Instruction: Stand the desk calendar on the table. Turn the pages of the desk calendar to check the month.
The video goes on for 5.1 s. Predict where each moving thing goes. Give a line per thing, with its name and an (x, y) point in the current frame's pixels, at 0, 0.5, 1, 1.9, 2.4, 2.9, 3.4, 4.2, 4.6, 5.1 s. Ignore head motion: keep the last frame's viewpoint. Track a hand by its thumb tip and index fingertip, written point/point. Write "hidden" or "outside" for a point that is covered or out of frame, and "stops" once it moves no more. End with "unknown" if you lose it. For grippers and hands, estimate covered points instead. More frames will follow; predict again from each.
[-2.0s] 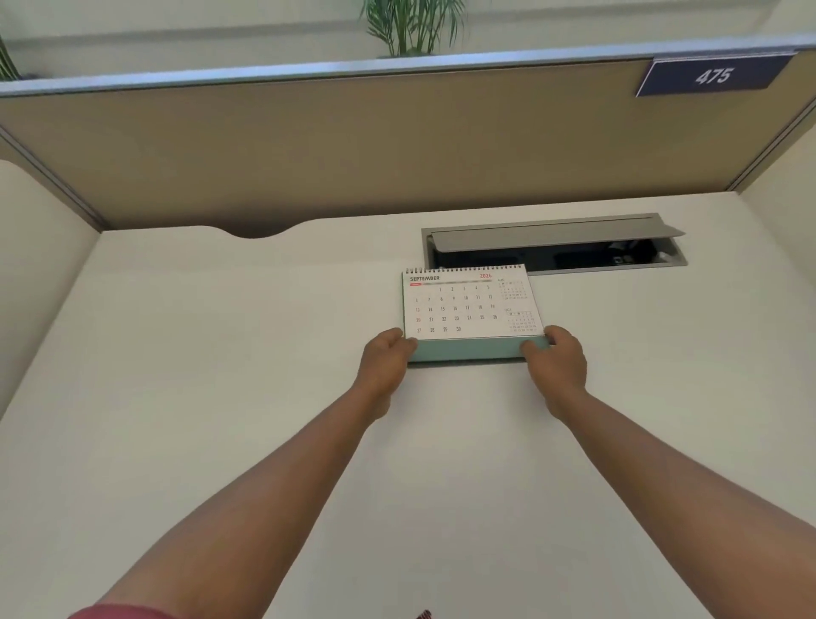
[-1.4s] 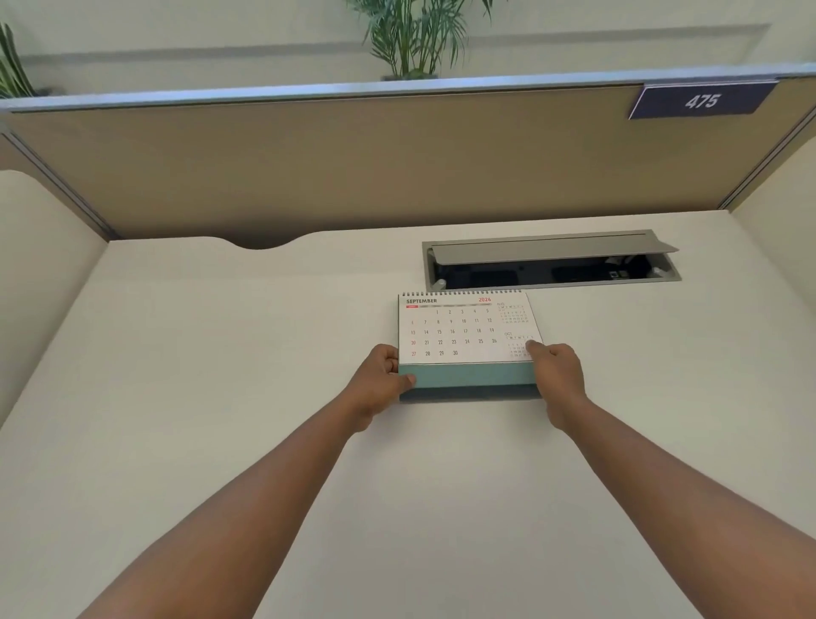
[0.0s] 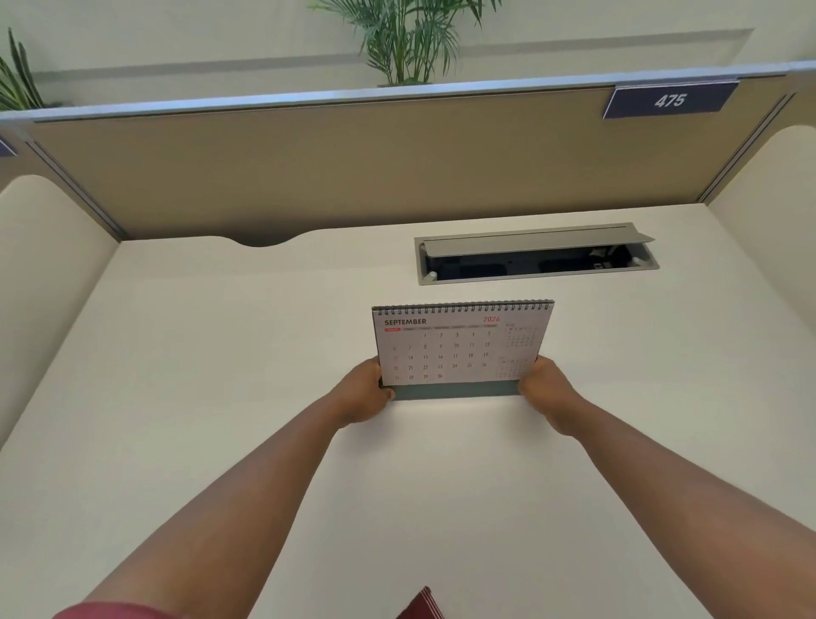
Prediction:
spiral-bound desk calendar: (460, 350) (454, 373) (454, 379) (446, 366) (446, 367) (446, 366) (446, 364) (447, 371) stops
left hand: (384, 396)/(402, 370) (384, 419)/(398, 389) (384, 436)/(394, 396) (372, 430)/(385, 384) (370, 432)/(386, 385) (370, 431)/(386, 382) (368, 433)/(386, 380) (356, 409)/(357, 377) (355, 403)/(346, 374) (366, 397)/(363, 390)
right hand: (528, 385)/(499, 367) (523, 415)/(501, 380) (527, 423)/(510, 388) (516, 414)/(521, 393) (506, 402)/(524, 389) (506, 404)/(519, 389) (506, 397)/(525, 396) (527, 398)/(529, 413) (534, 390)/(531, 395) (515, 394)/(528, 397)

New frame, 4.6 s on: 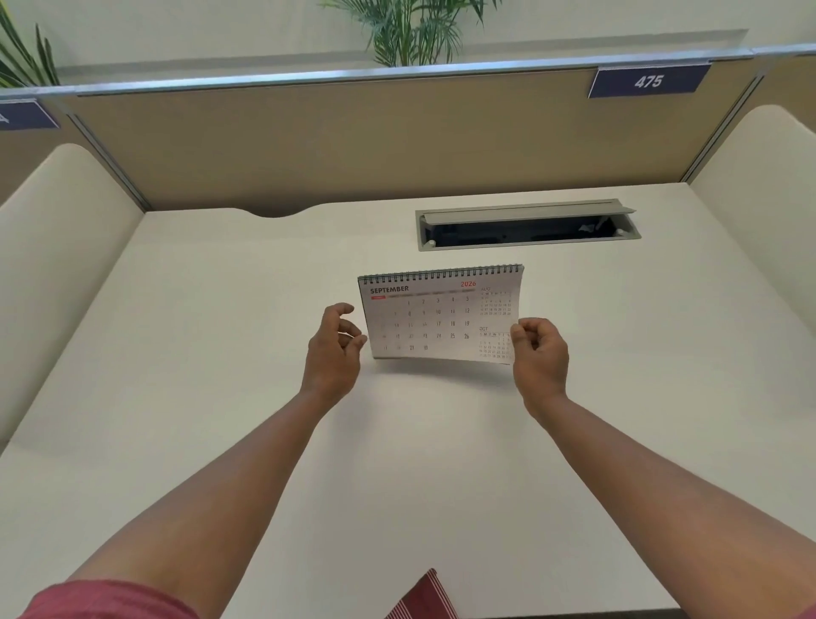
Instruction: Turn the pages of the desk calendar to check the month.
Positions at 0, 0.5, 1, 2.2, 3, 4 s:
left hand: (359, 339)/(352, 313) (369, 333)/(366, 326) (365, 327)/(367, 325) (378, 256)/(373, 280) (373, 273)/(359, 287) (379, 263)/(364, 287)
right hand: (518, 327)/(514, 330) (501, 332)/(512, 333) (506, 326)/(508, 346) (501, 310)/(503, 309) (500, 330)/(500, 330) (503, 341)/(510, 344)

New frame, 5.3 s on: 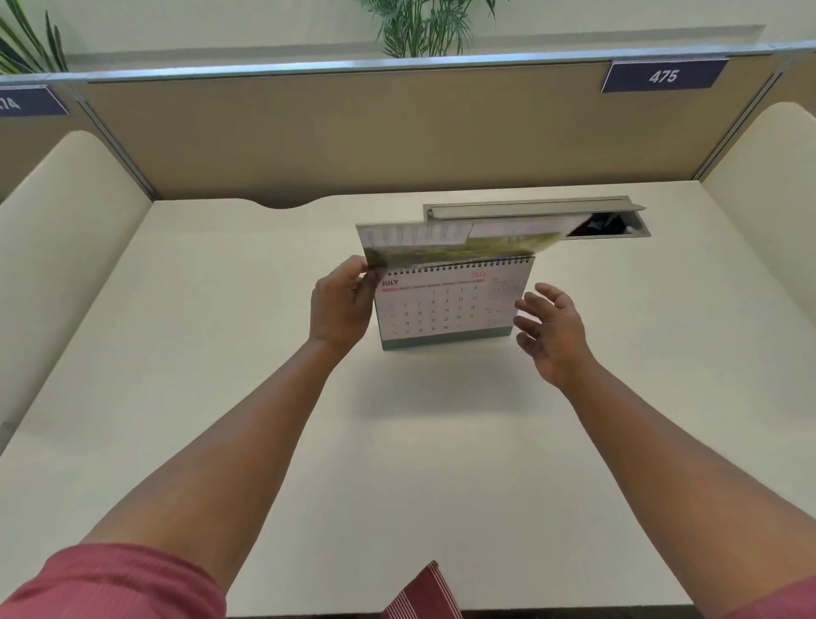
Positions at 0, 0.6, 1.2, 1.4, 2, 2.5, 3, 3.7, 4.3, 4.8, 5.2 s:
spiral-bound desk calendar: (451, 299) (453, 305) (453, 284) (453, 279) (454, 279) (454, 280) (452, 282) (452, 286) (452, 286) (452, 286) (453, 273)
left hand: (373, 268)/(377, 271) (374, 266)/(371, 270) (376, 235)/(374, 259) (378, 229)/(375, 252) (379, 227)/(379, 251) (372, 220)/(377, 255) (359, 285)/(370, 265) (394, 291)/(379, 292) (384, 286)/(376, 291) (380, 282)/(372, 237) (391, 233)/(396, 231)
right hand: (524, 299)/(529, 292) (513, 302)/(524, 298) (507, 297)/(520, 287) (507, 295)/(515, 290) (509, 300)/(519, 296) (505, 304)/(508, 316) (520, 302)/(522, 309) (510, 305)/(522, 315) (516, 298)/(524, 308) (526, 286)/(514, 288) (543, 276)/(530, 284)

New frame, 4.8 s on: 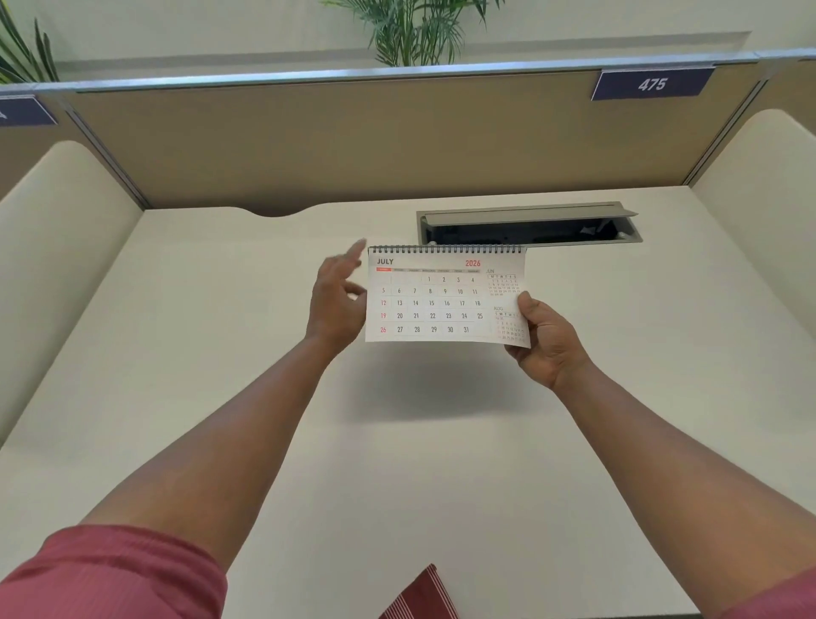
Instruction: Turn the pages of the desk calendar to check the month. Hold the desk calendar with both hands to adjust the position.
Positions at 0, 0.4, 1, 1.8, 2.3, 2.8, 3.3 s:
spiral-bound desk calendar: (446, 295) (446, 283) (448, 286) (447, 278) stops
left hand: (373, 292)/(365, 247) (384, 243)/(388, 241) (380, 230)/(379, 261) (366, 228)/(399, 265) (369, 227)/(399, 266) (369, 226)/(399, 264) (355, 227)/(390, 272)
right hand: (520, 294)/(507, 297) (537, 284)/(524, 292) (516, 286)/(516, 280) (530, 228)/(489, 255) (526, 234)/(495, 265) (528, 232)/(495, 264) (548, 237)/(504, 272)

